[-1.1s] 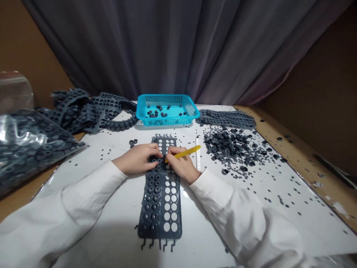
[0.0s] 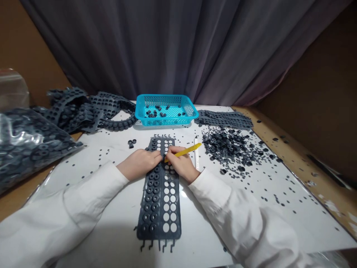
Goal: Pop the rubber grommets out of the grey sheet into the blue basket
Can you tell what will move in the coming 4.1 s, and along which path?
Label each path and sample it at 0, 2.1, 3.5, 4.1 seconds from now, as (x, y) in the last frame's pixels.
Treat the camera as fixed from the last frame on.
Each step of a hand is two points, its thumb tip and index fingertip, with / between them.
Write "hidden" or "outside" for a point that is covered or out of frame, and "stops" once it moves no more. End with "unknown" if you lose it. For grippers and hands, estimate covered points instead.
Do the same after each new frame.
yellow craft knife: (183, 153) (187, 162) (174, 174) (171, 173)
left hand: (153, 159)/(154, 161) (164, 187)/(153, 198) unknown
right hand: (168, 155)/(170, 161) (169, 164)/(169, 169) (168, 158)/(164, 155) (206, 149)/(199, 151)

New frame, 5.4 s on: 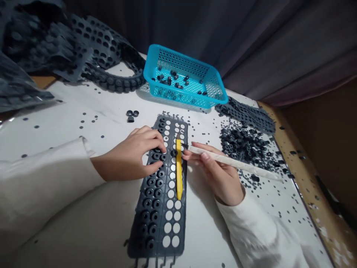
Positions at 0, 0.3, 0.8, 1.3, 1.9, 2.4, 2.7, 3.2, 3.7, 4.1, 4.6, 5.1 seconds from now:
white craft knife: (233, 162) (222, 165) (219, 179) (217, 184) (210, 197) (209, 203) (222, 187) (221, 194) (220, 195) (219, 195) (217, 198) (219, 189)
left hand: (160, 160)/(165, 153) (159, 160)/(164, 154) (160, 157)/(163, 157) (162, 155)/(162, 157) (162, 155)/(161, 157) (162, 155)/(162, 157) (159, 158)/(164, 155) (158, 165)/(161, 164) stops
right hand: (202, 153)/(194, 145) (179, 160)/(179, 159) (175, 168)/(175, 168) (175, 167)/(174, 167) (175, 167)/(172, 170) (176, 166)/(172, 170) (178, 168)/(178, 169) (174, 176)/(174, 178) stops

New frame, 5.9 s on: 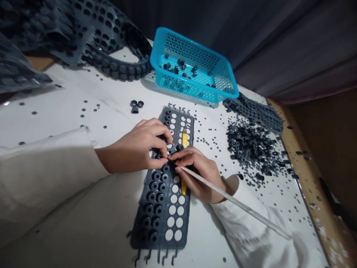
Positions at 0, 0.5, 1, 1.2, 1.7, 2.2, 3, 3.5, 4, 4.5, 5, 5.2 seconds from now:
white craft knife: (233, 199) (230, 213) (234, 208) (230, 213) (219, 180) (278, 153) (236, 91) (224, 98) (217, 106) (215, 112) stops
grey rubber grommet sheet: (167, 178) (166, 178) (166, 178) (167, 177) (169, 178) (171, 174) (171, 160) (170, 162) (169, 164) stops
left hand: (165, 156)/(163, 160) (164, 156)/(164, 160) (164, 155)/(164, 160) (165, 155)/(164, 160) (166, 146)/(169, 141) (163, 124)/(166, 122) (160, 122)/(165, 119) (164, 121)/(165, 123) stops
right hand: (178, 169)/(179, 171) (179, 169)/(177, 173) (178, 169)/(179, 172) (179, 168)/(177, 173) (200, 145)/(197, 146) (200, 135)/(201, 134) (180, 125)/(180, 125) (176, 127)/(176, 127) (177, 128)/(175, 128) stops

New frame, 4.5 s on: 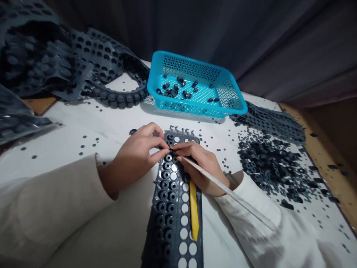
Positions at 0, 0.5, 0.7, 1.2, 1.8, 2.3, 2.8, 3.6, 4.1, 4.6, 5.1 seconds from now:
yellow craft knife: (194, 203) (194, 203) (194, 203) (194, 203) (194, 203) (194, 203) (194, 203) (198, 206) (266, 221) (235, 206) (229, 200)
grey rubber grommet sheet: (175, 197) (176, 197) (176, 197) (175, 197) (172, 203) (172, 203) (172, 203) (172, 203) (169, 206) stops
left hand: (166, 147)/(167, 152) (166, 147)/(167, 151) (166, 148)/(167, 151) (162, 145)/(167, 140) (164, 145)/(170, 134) (162, 146)/(171, 134) (167, 163)/(173, 154) (177, 187)/(184, 177) (168, 187)/(177, 185) (170, 188)/(177, 184) (173, 187)/(172, 186)
right hand: (180, 157)/(177, 160) (179, 158)/(178, 161) (179, 158)/(178, 161) (186, 152)/(188, 154) (185, 149)/(183, 146) (213, 144)/(207, 143) (198, 183)/(186, 188) (197, 179)/(189, 184) (215, 195)/(226, 202) (198, 193)/(205, 194) (195, 190)/(201, 195)

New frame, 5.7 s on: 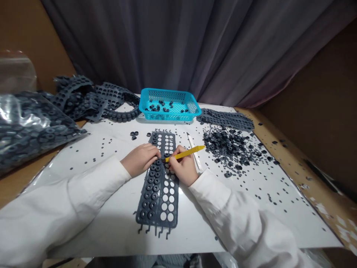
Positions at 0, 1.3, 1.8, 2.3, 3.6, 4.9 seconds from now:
yellow craft knife: (185, 154) (187, 160) (181, 193) (188, 182) (186, 163) (186, 163)
left hand: (157, 157)/(159, 159) (157, 156)/(159, 156) (157, 156)/(160, 156) (157, 154)/(160, 153) (156, 179)/(158, 180) (156, 163)/(155, 166)
right hand: (172, 157)/(175, 159) (171, 160)/(173, 162) (165, 177)/(166, 183) (171, 171)/(171, 176) (171, 163)/(174, 168) (171, 163)/(176, 168)

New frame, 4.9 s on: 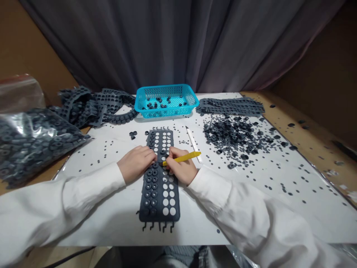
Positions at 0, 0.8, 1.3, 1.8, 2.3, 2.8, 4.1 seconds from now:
yellow craft knife: (182, 158) (183, 158) (185, 157) (176, 173) (228, 124) (184, 158) (181, 165)
small black rubber grommet: hidden (146, 155) (146, 158) (166, 163) hidden hidden hidden
left hand: (153, 159)/(154, 163) (147, 153)/(149, 152) (146, 152)/(152, 160) (163, 158)/(166, 162) (154, 213)/(154, 220) (154, 199)/(156, 199) (155, 169)/(156, 173)
right hand: (168, 159)/(172, 163) (168, 160)/(171, 162) (168, 161)/(170, 161) (162, 166)/(169, 171) (219, 122)/(224, 121) (167, 161)/(165, 164) (169, 165)/(167, 173)

